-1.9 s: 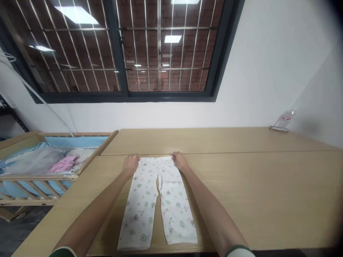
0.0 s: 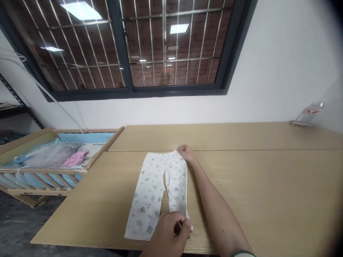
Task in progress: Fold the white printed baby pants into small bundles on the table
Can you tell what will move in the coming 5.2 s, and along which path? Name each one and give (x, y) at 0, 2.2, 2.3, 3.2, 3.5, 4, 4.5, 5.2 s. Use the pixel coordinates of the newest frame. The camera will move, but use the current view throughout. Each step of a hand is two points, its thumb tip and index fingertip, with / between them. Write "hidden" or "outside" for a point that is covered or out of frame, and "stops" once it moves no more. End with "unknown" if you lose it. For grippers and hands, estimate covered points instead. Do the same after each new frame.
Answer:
white printed baby pants: (162, 189) (150, 194) (147, 195) (147, 193) (151, 202) (154, 193) (159, 180) (157, 176)
right hand: (177, 148)/(178, 148) (146, 162)/(146, 154) (147, 160)/(146, 153) outside/(147, 231) (162, 253)/(152, 243) (168, 205)/(163, 203) (165, 161)/(165, 160) (146, 195)/(139, 185)

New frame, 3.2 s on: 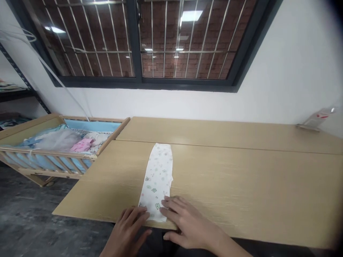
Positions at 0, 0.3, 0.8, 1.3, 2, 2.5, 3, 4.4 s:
white printed baby pants: (158, 180) (162, 188) (169, 179) (167, 170) (166, 166) (165, 172) (168, 165) (168, 161)
left hand: (147, 225)/(150, 214) (144, 228)/(154, 229) (155, 189)/(159, 185) (162, 149)/(162, 151) (172, 197)/(167, 185) (161, 190)/(164, 183) (158, 172)/(159, 174) (161, 153)/(163, 151)
right hand: (165, 239)/(159, 212) (173, 231)/(163, 222) (184, 190)/(178, 189) (174, 153)/(174, 152) (156, 182)/(149, 173) (163, 162)/(159, 153) (174, 178)/(169, 168) (175, 154)/(174, 154)

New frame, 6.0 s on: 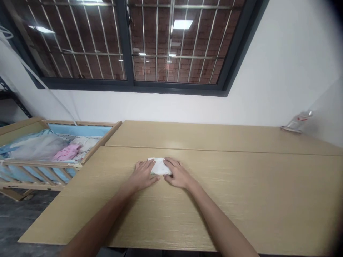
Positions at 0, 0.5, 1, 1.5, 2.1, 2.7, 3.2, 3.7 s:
white printed baby pants: (160, 166) (163, 165) (162, 174) (163, 173) (160, 172) (161, 171) (163, 172) (164, 175)
left hand: (159, 176)/(157, 162) (154, 165)/(155, 163) (161, 177)/(158, 165) (162, 179)/(163, 171) (176, 206)/(175, 191) (175, 202)/(178, 186) (156, 170)/(153, 171) (159, 173)/(154, 175)
right hand: (167, 175)/(163, 160) (168, 165)/(169, 155) (170, 162)/(173, 158) (168, 164)/(166, 155) (159, 178)/(152, 170) (168, 161)/(165, 152) (173, 157)/(170, 159) (166, 165)/(167, 165)

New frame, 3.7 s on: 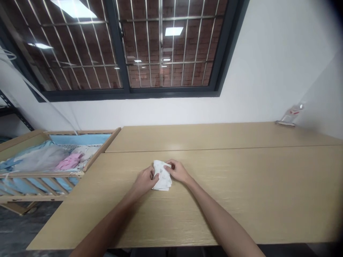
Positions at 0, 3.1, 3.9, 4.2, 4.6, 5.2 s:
white printed baby pants: (162, 176) (123, 236) (164, 195) (165, 190) stops
right hand: (164, 166)/(165, 167) (155, 196)/(149, 190) (179, 157)/(177, 157) (179, 155)/(177, 154) (178, 153)/(177, 155) (177, 155)/(179, 155)

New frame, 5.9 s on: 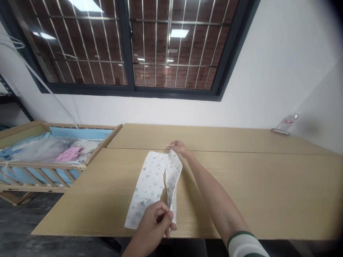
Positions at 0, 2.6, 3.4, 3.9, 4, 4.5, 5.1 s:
white printed baby pants: (158, 186) (153, 190) (154, 187) (159, 197) (159, 192) (161, 176) (160, 176)
right hand: (168, 147)/(171, 145) (149, 158)/(147, 151) (165, 247)/(153, 219) (174, 239)/(160, 231) (175, 217)/(162, 211) (166, 158)/(166, 158) (164, 160)/(163, 156)

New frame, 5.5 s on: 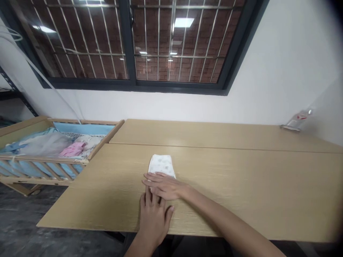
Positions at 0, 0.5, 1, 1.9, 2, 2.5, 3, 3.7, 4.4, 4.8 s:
white printed baby pants: (161, 170) (161, 174) (164, 173) (163, 161) (162, 160) (162, 158) (161, 160) (163, 160) (166, 167) (166, 168)
left hand: (170, 204)/(165, 192) (169, 203)/(166, 187) (154, 183)/(154, 186) (155, 157)/(154, 152) (155, 158)/(155, 154) (163, 161)/(160, 148) (163, 165)/(155, 153) (161, 168)/(160, 156) (161, 165)/(159, 158) (160, 171)/(159, 162)
right hand: (151, 190)/(142, 181) (158, 164)/(153, 156) (168, 169)/(165, 170) (170, 157)/(171, 156) (170, 156)/(172, 154) (165, 160)/(164, 148) (164, 163)/(165, 152) (168, 169)/(166, 155) (177, 151)/(180, 152) (170, 160)/(174, 156)

